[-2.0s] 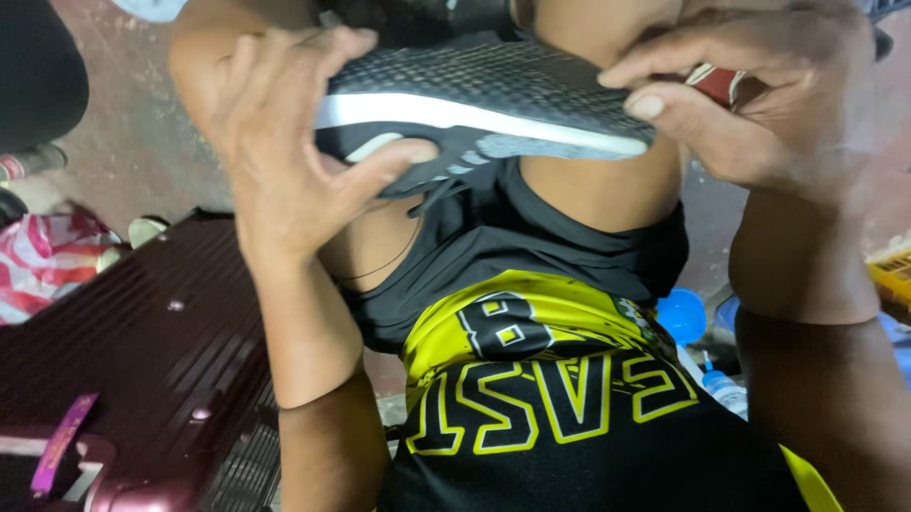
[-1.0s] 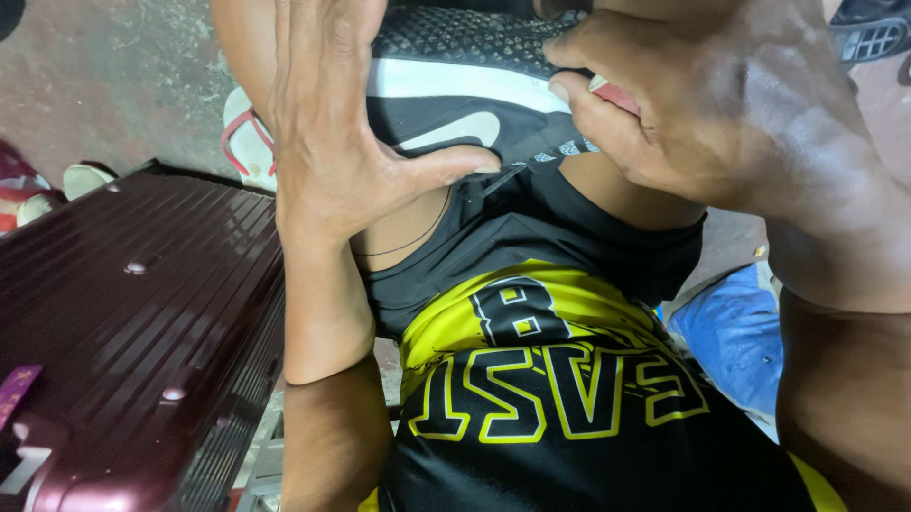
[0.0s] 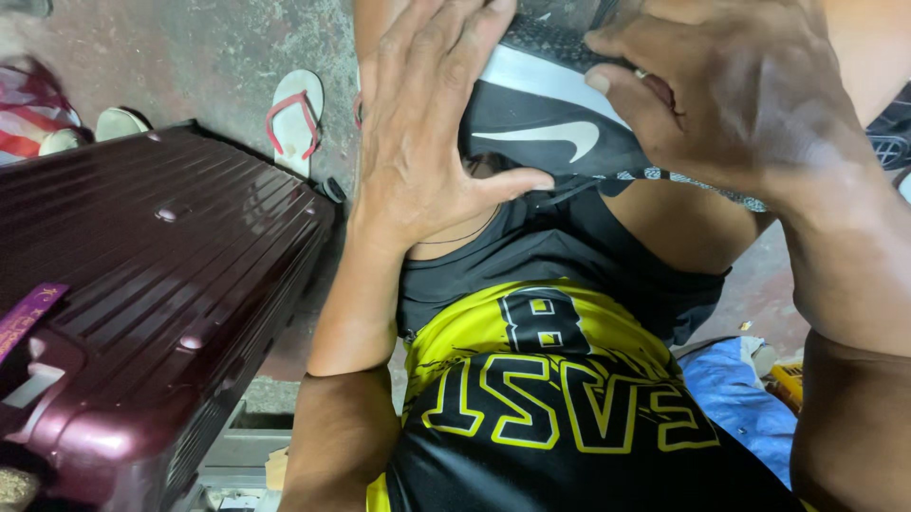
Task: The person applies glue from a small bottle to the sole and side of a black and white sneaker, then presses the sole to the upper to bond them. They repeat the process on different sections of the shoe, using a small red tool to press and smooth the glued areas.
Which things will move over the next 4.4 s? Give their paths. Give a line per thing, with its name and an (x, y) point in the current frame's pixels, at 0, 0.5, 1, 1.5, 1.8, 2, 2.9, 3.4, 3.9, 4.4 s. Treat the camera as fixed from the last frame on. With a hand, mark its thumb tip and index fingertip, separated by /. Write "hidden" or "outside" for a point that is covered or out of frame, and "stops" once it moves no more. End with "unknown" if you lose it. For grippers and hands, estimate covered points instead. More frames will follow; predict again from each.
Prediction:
black and white sneaker: (555, 111) (603, 118) (626, 51) (650, 69) (655, 55) (656, 53) (648, 62) outside outside outside
small red sandpaper piece: (658, 88) (762, 60) (760, 40) (773, 46) (782, 49) (762, 59) (784, 61) (762, 67) (753, 72) (730, 60)
left hand: (539, 180)/(486, 6) (558, 162)/outside (654, 60)/outside (681, 76)/outside (683, 68)/outside (687, 66)/outside (636, 12)/outside outside (679, 9)/outside outside
right hand: (598, 85)/(606, 42) (674, 52)/(659, 13) outside outside (720, 14)/outside (699, 51)/(706, 6) (712, 49)/(714, 32) (673, 75)/outside (649, 87)/outside (634, 56)/outside

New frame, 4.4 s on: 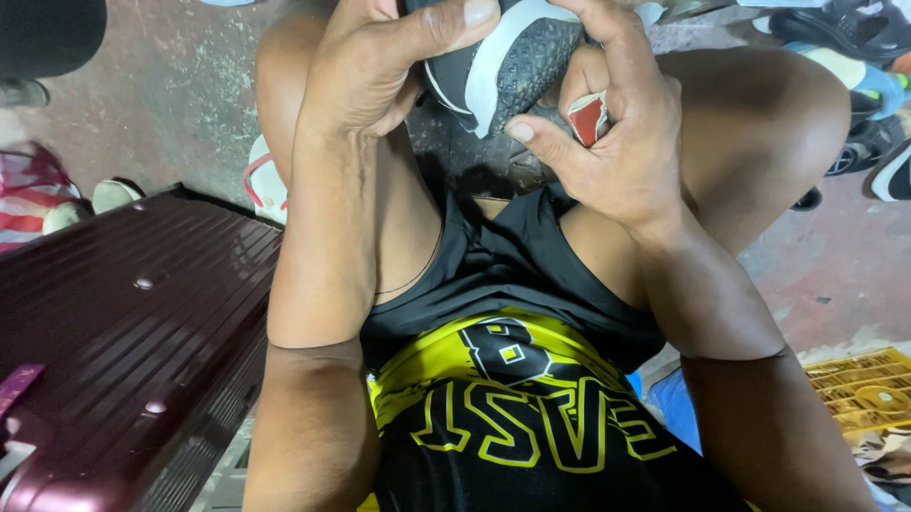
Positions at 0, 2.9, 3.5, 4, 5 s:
black and white sneaker: (491, 60) (531, 78) outside outside outside
small red sandpaper piece: (587, 118) (606, 117) outside outside hidden
left hand: (469, 19)/(473, 7) (521, 50)/(501, 49) outside outside outside
right hand: (502, 122)/(567, 4) (567, 105)/(598, 71) outside outside outside

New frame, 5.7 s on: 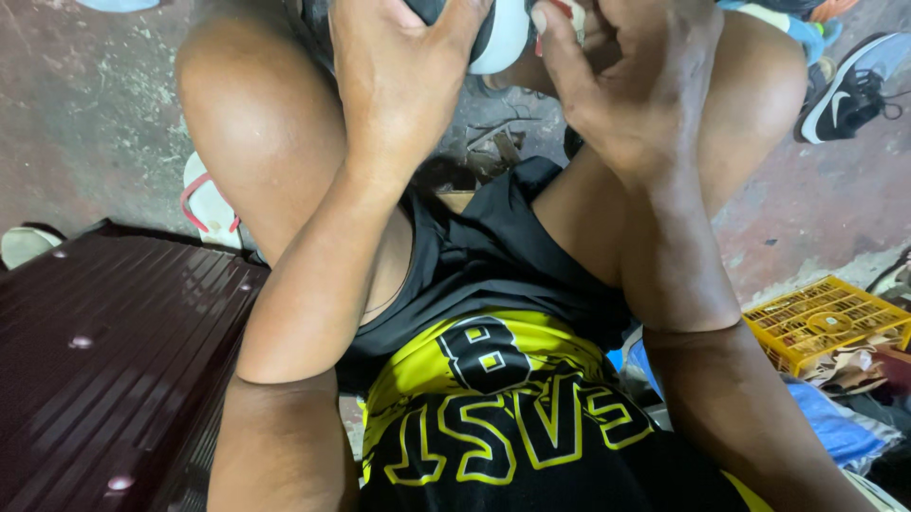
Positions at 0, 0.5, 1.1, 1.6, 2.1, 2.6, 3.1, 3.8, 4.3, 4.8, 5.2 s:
black and white sneaker: (477, 26) (487, 33) (496, 38) (498, 40) (494, 33) outside outside outside outside outside outside
small red sandpaper piece: (558, 21) (557, 29) (565, 33) (566, 33) (591, 19) hidden hidden hidden hidden hidden hidden
left hand: outside/(433, 32) outside/(441, 39) outside/(450, 24) outside/(456, 32) outside/(466, 6) outside outside outside outside outside outside
right hand: (556, 30)/(571, 24) (554, 41)/(571, 24) (559, 41)/(578, 36) (565, 45)/(577, 41) (580, 22)/(610, 33) (796, 52)/(798, 65) (608, 87)/(626, 59) outside outside outside (724, 3)/outside

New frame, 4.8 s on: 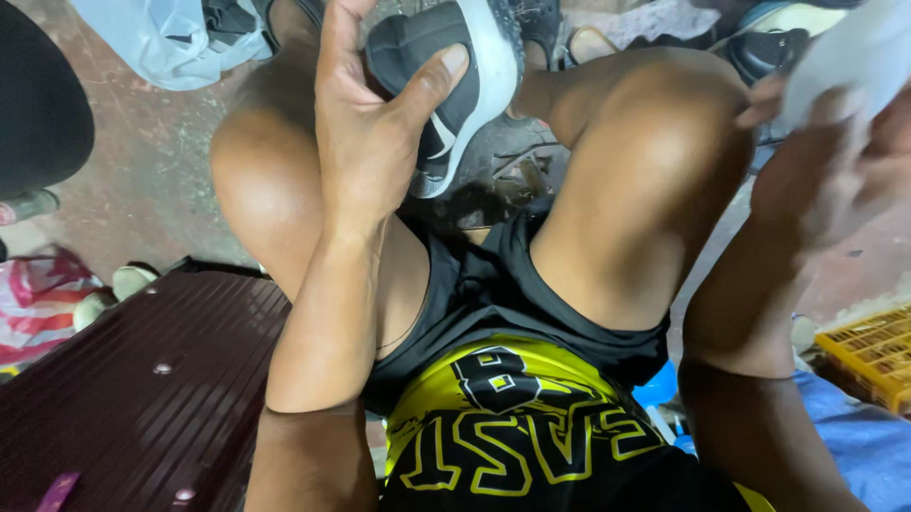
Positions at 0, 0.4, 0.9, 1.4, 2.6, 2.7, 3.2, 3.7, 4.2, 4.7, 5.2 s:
black and white sneaker: (448, 78) (442, 83) (445, 81) (442, 82) (451, 107) (443, 109) (444, 113) (451, 127) (446, 130) (443, 132) (441, 120)
small translucent glue bottle: (847, 64) (628, 110) (601, 104) (592, 102) (669, 36) (613, 34) (551, 50) (546, 78) (543, 91) (541, 94) (541, 71)
left hand: (458, 64)/outside (457, 62)/(409, 4) (461, 63)/(411, 7) (462, 62)/(414, 11) (449, 71)/(419, 13) (436, 72)/(409, 19) (444, 81)/(416, 30) (457, 110)/(433, 62) (455, 116)/(432, 65) (452, 118)/(428, 70) (448, 93)/(428, 56)
right hand: (822, 103)/(868, 55) (611, 129)/(657, 89) (589, 122)/(626, 85) (581, 122)/(617, 86) (637, 53)/(641, 41) (577, 43)/(576, 43) (520, 72)/(521, 54) (517, 103)/(509, 88) (510, 111)/(510, 103) (510, 113)/(512, 121) (510, 86)/(513, 88)

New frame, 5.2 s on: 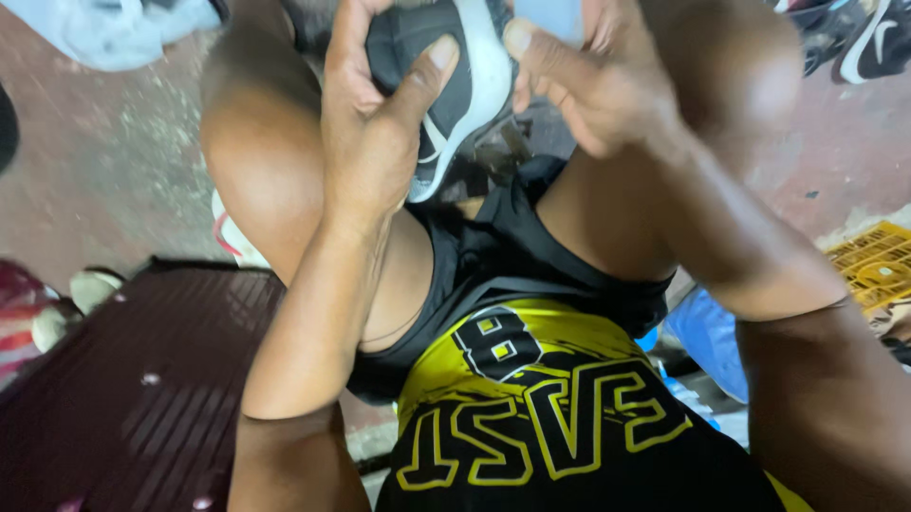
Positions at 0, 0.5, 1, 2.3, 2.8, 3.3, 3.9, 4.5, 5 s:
black and white sneaker: (444, 78) (442, 72) (442, 76) (409, 11) outside outside outside (646, 34) (621, 47)
small red sandpaper piece: hidden hidden hidden hidden (628, 6) (628, 6) (704, 26) (829, 60) (897, 120)
small translucent glue bottle: (548, 18) (555, 29) (555, 28) (673, 51) hidden hidden hidden hidden hidden
left hand: (453, 47)/(428, 6) (449, 40)/(425, 7) (444, 51)/(423, 18) outside outside outside outside (658, 58)/outside (665, 50)/outside
right hand: (516, 37)/(518, 40) (547, 31)/(532, 13) (522, 58)/(516, 38) (656, 57)/(673, 35) unknown

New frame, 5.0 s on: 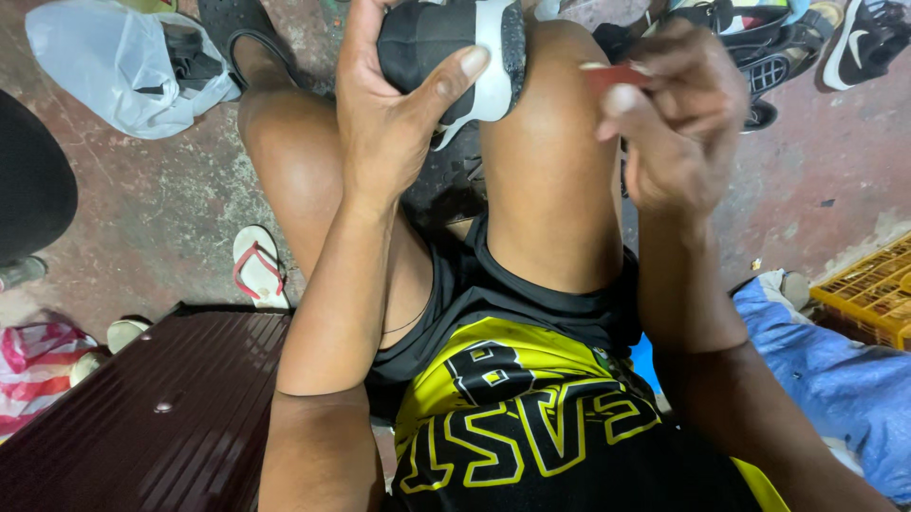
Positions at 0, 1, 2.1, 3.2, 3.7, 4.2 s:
black and white sneaker: (453, 60) (441, 52) (456, 46) (438, 54) (458, 41) (460, 81)
small red sandpaper piece: (615, 77) (507, 32) (527, 46) (518, 20) (553, 56) hidden
left hand: (481, 57)/(438, 10) (466, 42)/outside (474, 35)/outside (445, 18)/outside (442, 19)/outside (450, 57)/(428, 2)
right hand: (620, 81)/(642, 61) (531, 20)/(552, 55) (538, 32)/(553, 71) (521, 27)/(533, 49) (545, 67)/(552, 80) (513, 79)/(524, 84)

